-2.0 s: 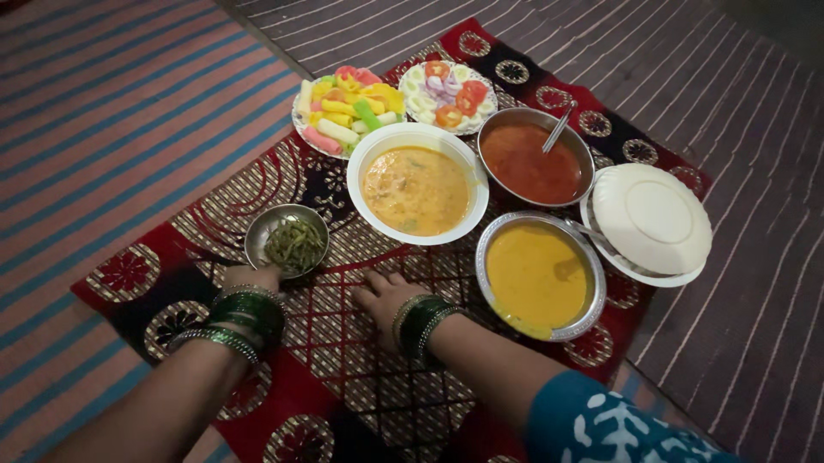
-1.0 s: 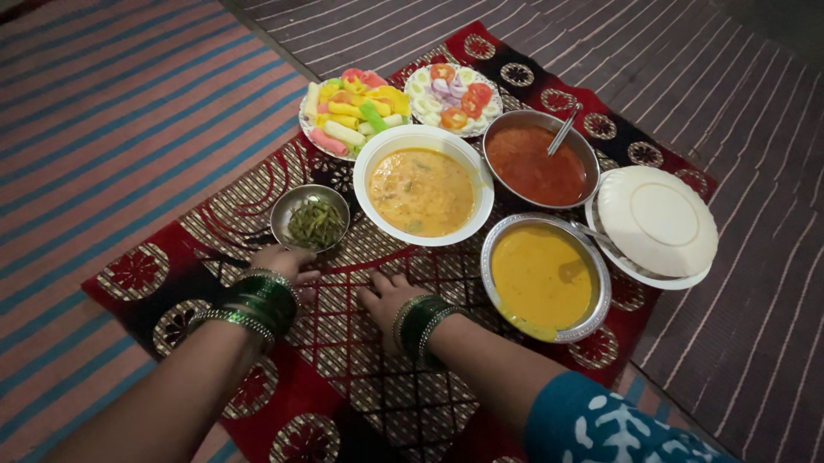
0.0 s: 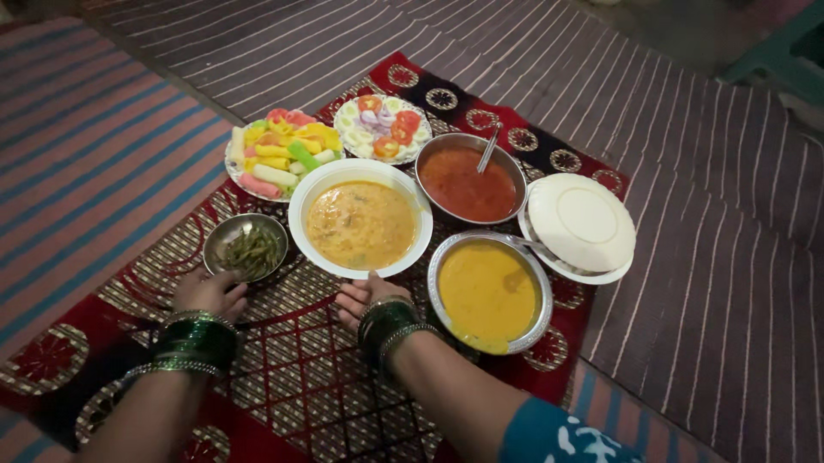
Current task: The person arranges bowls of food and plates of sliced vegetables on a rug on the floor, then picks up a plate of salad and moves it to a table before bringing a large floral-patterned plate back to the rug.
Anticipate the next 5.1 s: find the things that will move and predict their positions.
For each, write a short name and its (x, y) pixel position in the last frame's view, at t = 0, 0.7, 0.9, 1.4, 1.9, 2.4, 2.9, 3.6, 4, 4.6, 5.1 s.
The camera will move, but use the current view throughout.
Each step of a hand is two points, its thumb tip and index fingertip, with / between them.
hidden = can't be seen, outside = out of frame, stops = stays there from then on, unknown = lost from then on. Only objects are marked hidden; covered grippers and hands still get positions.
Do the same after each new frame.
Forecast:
small steel bowl of green chillies: (246, 248) (207, 231) (223, 218) (202, 187) (202, 187) (202, 187) (202, 187) (215, 215) (224, 199) (248, 203) (247, 189)
white bowl of yellow curry: (360, 219) (332, 215) (342, 215) (315, 186) (298, 191) (336, 186) stops
left hand: (231, 272)/(228, 266) (208, 258)/(203, 250) (226, 255)/(214, 240) (265, 231)/(267, 241) (258, 241)/(256, 234) (245, 242)/(245, 248) (218, 242)/(211, 236) (215, 246)/(204, 240) (224, 236)/(211, 244) (233, 202)/(209, 180) (242, 218)/(229, 230)
right hand: (371, 271)/(351, 281) (372, 264)/(363, 268) (374, 269)/(367, 271) (384, 311)/(373, 324) (411, 298)/(398, 296) (396, 302)/(390, 300) (351, 280)/(346, 275) (333, 277)/(337, 274) (340, 267)/(337, 266) (355, 207)/(354, 196) (348, 215)/(348, 207)

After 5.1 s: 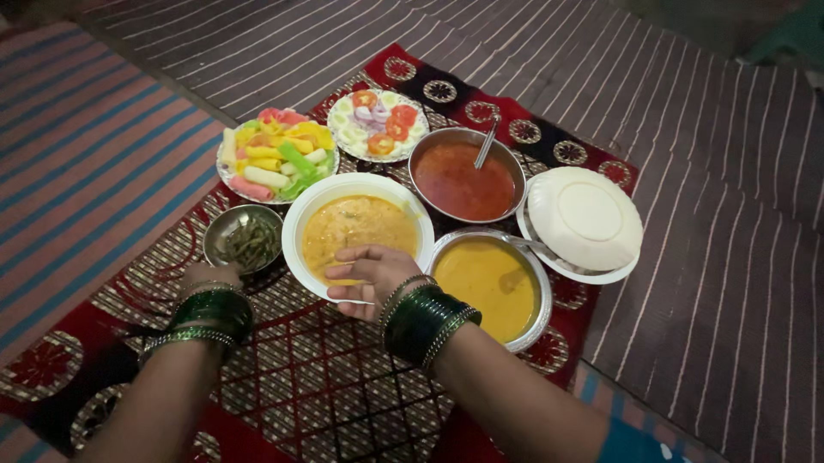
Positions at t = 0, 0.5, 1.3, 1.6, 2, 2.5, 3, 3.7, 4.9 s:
small steel bowl of green chillies: (245, 239) (219, 249) (284, 218) (374, 156) (497, 121) (491, 136) (480, 156) (459, 151) (543, 169)
left hand: (239, 268)/(227, 281) (209, 269)/(203, 258) (235, 195)/(235, 194) (270, 119)/(251, 110) (410, 193)/(395, 153) (489, 210)/(489, 184) (489, 208)/(485, 185) (472, 203)/(471, 182) (488, 174)/(459, 124)
right hand: (347, 264)/(347, 256) (352, 253)/(343, 249) (357, 180)/(338, 195) (430, 155)/(413, 157) (523, 124)/(507, 125) (505, 138)/(496, 143) (490, 148)/(498, 158) (449, 132)/(450, 138) (529, 123)/(512, 111)

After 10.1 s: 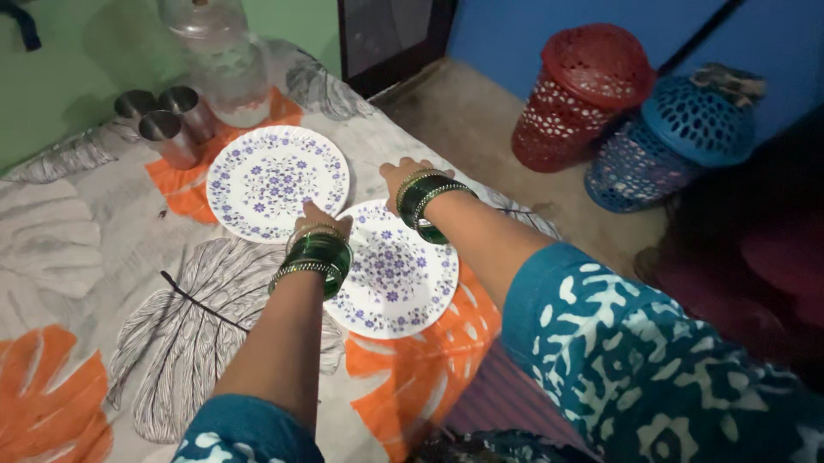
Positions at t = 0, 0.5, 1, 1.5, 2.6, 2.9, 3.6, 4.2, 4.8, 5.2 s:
white plate with purple flowers: (388, 269) (387, 254) (396, 258) (322, 205) (314, 196) (315, 195) (304, 201) (303, 243) (456, 333) outside
white plate with purple flowers: (278, 183) (277, 179) (284, 181) (272, 166) hidden hidden hidden hidden hidden hidden
left hand: (351, 221)/(305, 208) (338, 239)/(321, 244) (343, 255)/(327, 265) (270, 231)/(268, 240) (268, 199)/(245, 204) (275, 209)/(249, 217) (233, 214)/(233, 218) (174, 269)/(127, 204) (324, 307)/(279, 219) (608, 375)/(576, 274)
right hand: (393, 206)/(385, 173) (384, 194)/(378, 171) (380, 186)/(362, 165) (357, 178)/(344, 160) (351, 169)/(362, 144) (356, 179)/(371, 146) (368, 155)/(376, 161) (439, 168)/(441, 133) (626, 334)/(654, 260) outside

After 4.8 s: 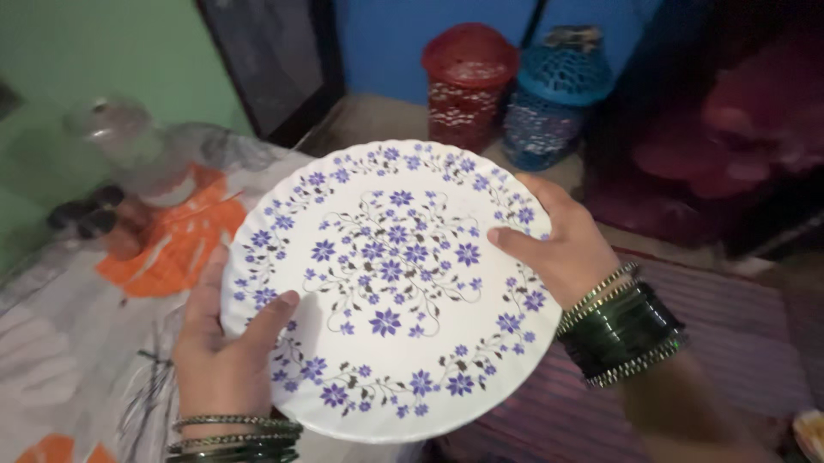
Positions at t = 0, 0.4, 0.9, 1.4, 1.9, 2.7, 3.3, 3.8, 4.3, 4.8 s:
white plate with purple flowers: (391, 286) (608, 297) outside outside outside outside outside outside outside outside
left hand: (288, 302)/(232, 256) (485, 263)/(450, 212) (696, 223)/(674, 172) (767, 197)/(764, 152) outside outside outside outside outside outside
right hand: (491, 236)/(496, 186) (728, 295)/(747, 250) outside outside outside outside outside outside outside outside

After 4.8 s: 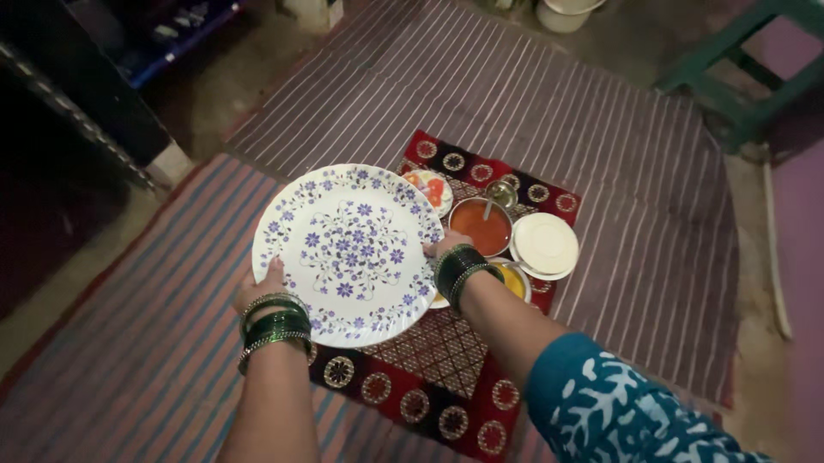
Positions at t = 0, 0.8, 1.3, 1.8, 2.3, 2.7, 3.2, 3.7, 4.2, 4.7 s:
white plate with purple flowers: (349, 255) (342, 286) (330, 359) (355, 367) (366, 346) (371, 330) stops
white plate with purple flowers: hidden (355, 361) (353, 436) (375, 434) (377, 412) hidden hidden hidden hidden hidden
left hand: (280, 263)/(272, 268) (290, 303)/(284, 315) (274, 391)/(275, 401) (306, 400)/(300, 401) (327, 378)/(315, 385) (340, 373)/(308, 382) (412, 274)/(371, 252) (450, 237)/(389, 208) (486, 220)/(458, 193) (522, 231)/(470, 163)
right hand: (420, 247)/(428, 236) (406, 266)/(403, 268) (382, 332)/(382, 323) (403, 349)/(402, 342) (408, 356)/(422, 340) (416, 336)/(421, 318) (416, 281)/(424, 258) (453, 245)/(452, 212) (486, 224)/(485, 182) (517, 266)/(511, 184)

